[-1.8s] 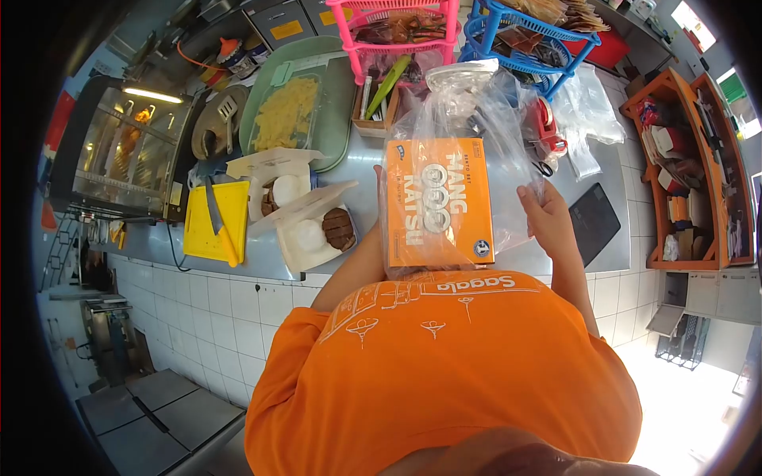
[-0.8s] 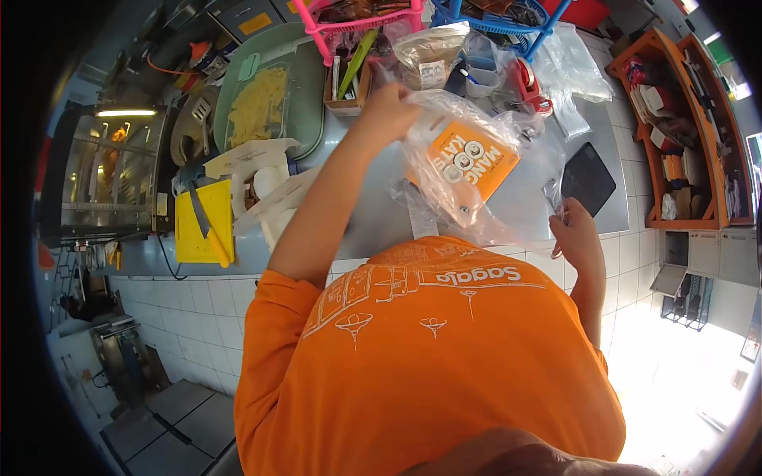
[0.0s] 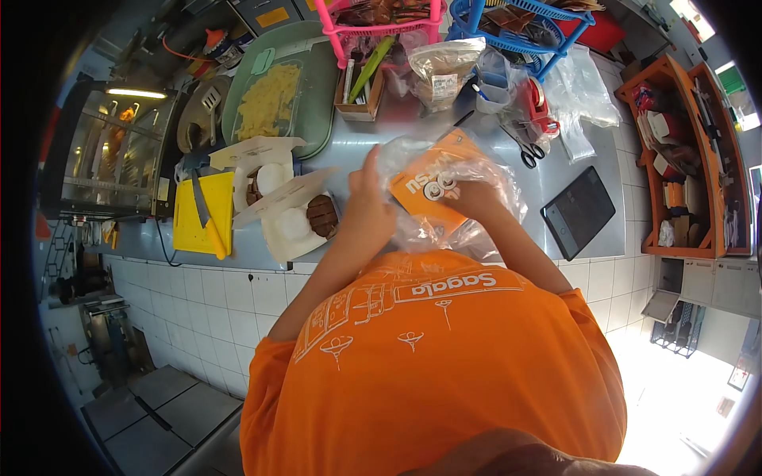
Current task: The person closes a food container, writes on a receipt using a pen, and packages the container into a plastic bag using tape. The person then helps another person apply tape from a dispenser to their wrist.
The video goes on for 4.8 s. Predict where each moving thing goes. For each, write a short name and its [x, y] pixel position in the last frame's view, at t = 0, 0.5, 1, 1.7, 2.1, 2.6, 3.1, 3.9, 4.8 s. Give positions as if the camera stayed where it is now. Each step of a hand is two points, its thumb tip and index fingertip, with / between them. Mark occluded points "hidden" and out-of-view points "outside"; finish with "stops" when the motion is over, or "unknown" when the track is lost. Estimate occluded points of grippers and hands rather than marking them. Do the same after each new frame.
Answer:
orange Mang Katsu food box: [441, 186] [466, 162] [459, 180] [458, 184] [457, 177] stops
clear plastic bag: [452, 190] [481, 167] [453, 176] [459, 169] [467, 166] [475, 156] [475, 156] [470, 143] [455, 168]
white paper receipt: [417, 233] [417, 233] [417, 233] [417, 233] [417, 233] [422, 254] [412, 268] [595, 213] [447, 182]
left hand: [381, 204]/[375, 150] [368, 228]/[375, 220] [380, 231]/[374, 179] [381, 204]/[370, 156] [437, 249]/[417, 257] [428, 263]/[414, 269] [408, 277]/[410, 274] [511, 166]/[491, 152] [448, 214]/[445, 171]
right hand: [443, 206]/[451, 184] [647, 119]/[603, 106] [523, 79]/[522, 71] [504, 174]/[496, 156] [528, 177]/[518, 149] [442, 259]/[455, 252] [421, 265]/[422, 266] [609, 206]/[598, 205] [456, 180]/[450, 166]

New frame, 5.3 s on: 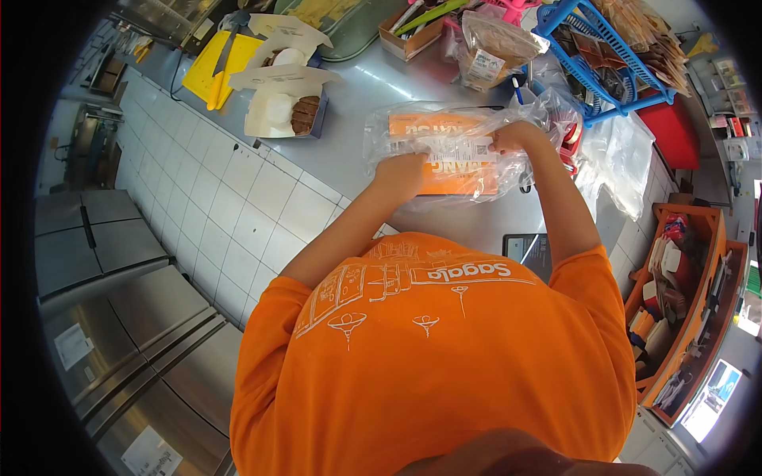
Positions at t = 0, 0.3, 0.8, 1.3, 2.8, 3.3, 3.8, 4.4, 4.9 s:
clear plastic bag: [458, 149] [484, 152] [461, 133] [478, 142] [484, 137] [483, 140] [488, 144] [490, 141] [508, 142]
white paper receipt: [454, 149] [456, 148] [430, 146] hidden [467, 150] [462, 145] [465, 158] [490, 160] [490, 160]
left hand: [416, 168]/[423, 155] [415, 172]/[428, 153] [307, 70]/[328, 12] [431, 69]/[460, 3] [421, 107]/[454, 30] [428, 112]/[463, 34] [441, 116]/[466, 38] [408, 72]/outside [517, 154]/[547, 95]
right hand: [493, 154]/[497, 146] [518, 175]/[526, 160] [619, 142]/[642, 118] [613, 98]/[620, 86] [482, 154]/[479, 139] [481, 149]/[484, 130] [483, 161]/[487, 145] [621, 217]/[631, 203] [556, 136]/[553, 112]

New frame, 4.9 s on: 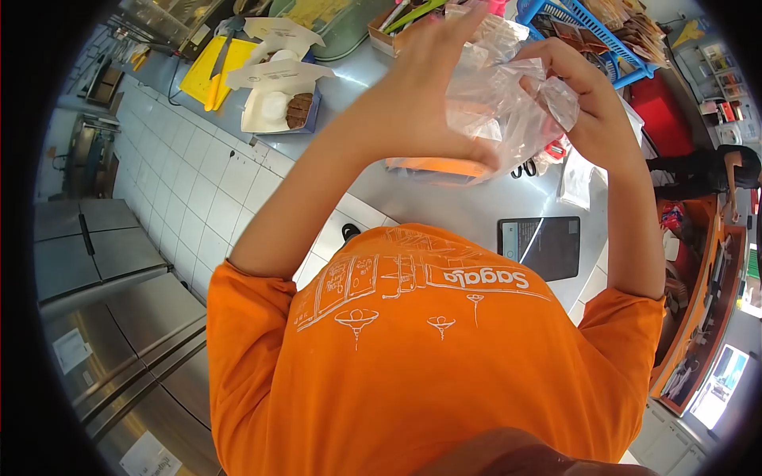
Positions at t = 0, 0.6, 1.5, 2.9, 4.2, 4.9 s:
orange Mang Katsu food box: [438, 155] [438, 155] [436, 151] [425, 91] [427, 108] [427, 108]
clear plastic bag: [491, 113] [432, 102] [449, 116] [404, 101] [396, 121] [396, 121]
white paper receipt: [474, 125] [474, 125] hidden [444, 191] [455, 192] [450, 187]
blue pen: [501, 75] [501, 75] [501, 75] [501, 75] [474, 190] [478, 205]
left hand: [494, 109]/[515, 52] [445, 82]/[453, 104] [444, 101]/[440, 90] [388, 123]/[389, 108] [441, 207]/[437, 176] [457, 216]/[445, 234]
right hand: [529, 89]/[524, 70] [491, 128]/[478, 126] [429, 119]/[436, 114] [443, 184]/[454, 179] [489, 166]/[476, 182] [472, 191]/[469, 208]

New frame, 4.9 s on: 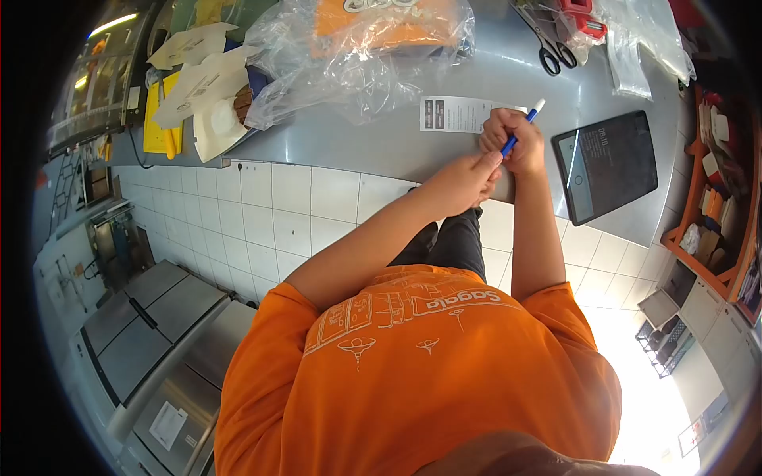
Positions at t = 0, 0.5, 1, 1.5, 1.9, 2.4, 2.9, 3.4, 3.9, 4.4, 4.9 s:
white paper receipt: [470, 115] [484, 109] [505, 116] [493, 114] [479, 123] stops
blue pen: [520, 131] [537, 136] [547, 99] [529, 84] [526, 96] [513, 106] [513, 109] [507, 110] [507, 107] [511, 104] [513, 102]
small white pen cap: [498, 161] [481, 133] [464, 109] [460, 111] [457, 112] [452, 113] [455, 113] [458, 121] stops
left hand: [496, 154]/[487, 184] [473, 116]/[459, 110] [470, 121]/[455, 117] [476, 131]/[463, 117] [468, 128]/[455, 112] [467, 131]/[455, 107] [466, 132]/[457, 109] [462, 133]/[462, 111] stops
right hand: [504, 111]/[508, 136] [527, 119]/[522, 135] [538, 112]/[532, 99] [534, 74]/[528, 66] [506, 71]/[502, 85] [471, 97]/[497, 110] [473, 97]/[497, 110] [464, 101]/[489, 114] [465, 99]/[492, 112] [472, 91]/[496, 107] [475, 89]/[497, 107]

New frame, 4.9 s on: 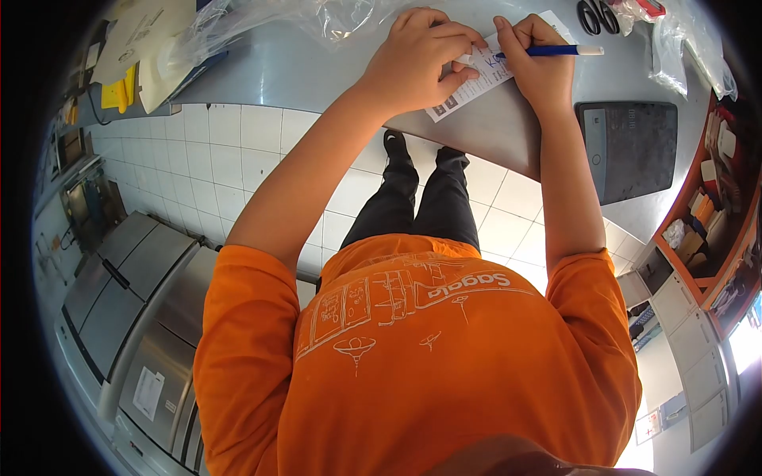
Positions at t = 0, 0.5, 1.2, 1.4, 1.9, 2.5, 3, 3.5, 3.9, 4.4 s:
white paper receipt: [492, 65] [491, 65] [495, 66] [494, 65] [497, 65] [495, 62] [508, 60] stops
blue pen: [550, 50] [553, 50] [555, 49] [561, 49] [570, 45] [580, 48] [652, 84] [603, 44] [579, 31] [578, 30]
left hand: [469, 72]/[474, 51] [470, 73]/[477, 51] [470, 71]/[474, 54] [469, 72]/[474, 55] [462, 96]/[475, 52] [456, 95]/[472, 51] [461, 100]/[449, 66] [461, 102]/[442, 66] stops
right hand: [495, 24]/[521, 51] [497, 21]/[522, 49] [510, 21]/[525, 43] [517, 19]/[535, 47] [521, 14]/[543, 41] [538, 10]/[554, 39] [642, 37]/[644, 62] [561, 1]/[577, 30] outside/[551, 21] outside/[550, 23]

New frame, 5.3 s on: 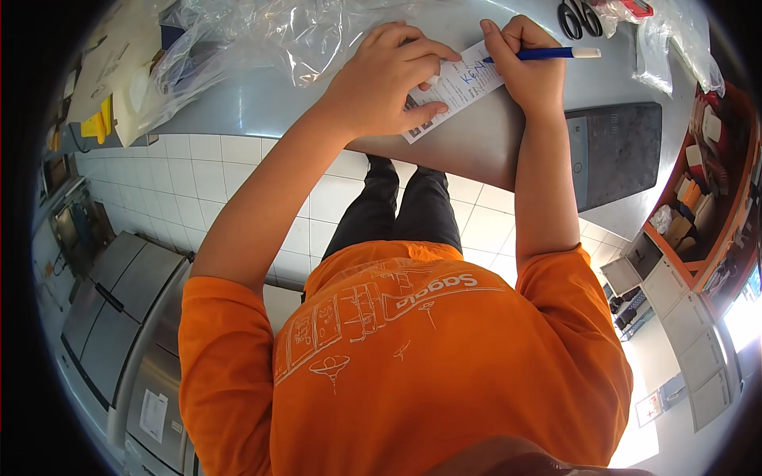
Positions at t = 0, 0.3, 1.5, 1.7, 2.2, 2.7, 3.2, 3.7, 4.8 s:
blue pen: [543, 54] [542, 54] [555, 55] [553, 53] [550, 51] [556, 53] [561, 50] [575, 61] [571, 60]
right hand: [482, 26]/[516, 55] [481, 27]/[515, 55] [501, 21]/[524, 52] [496, 20]/[521, 52] [499, 22]/[523, 51] [506, 18]/[528, 48] [514, 14]/[535, 44] [526, 23]/[545, 55] [520, 23]/[539, 54]

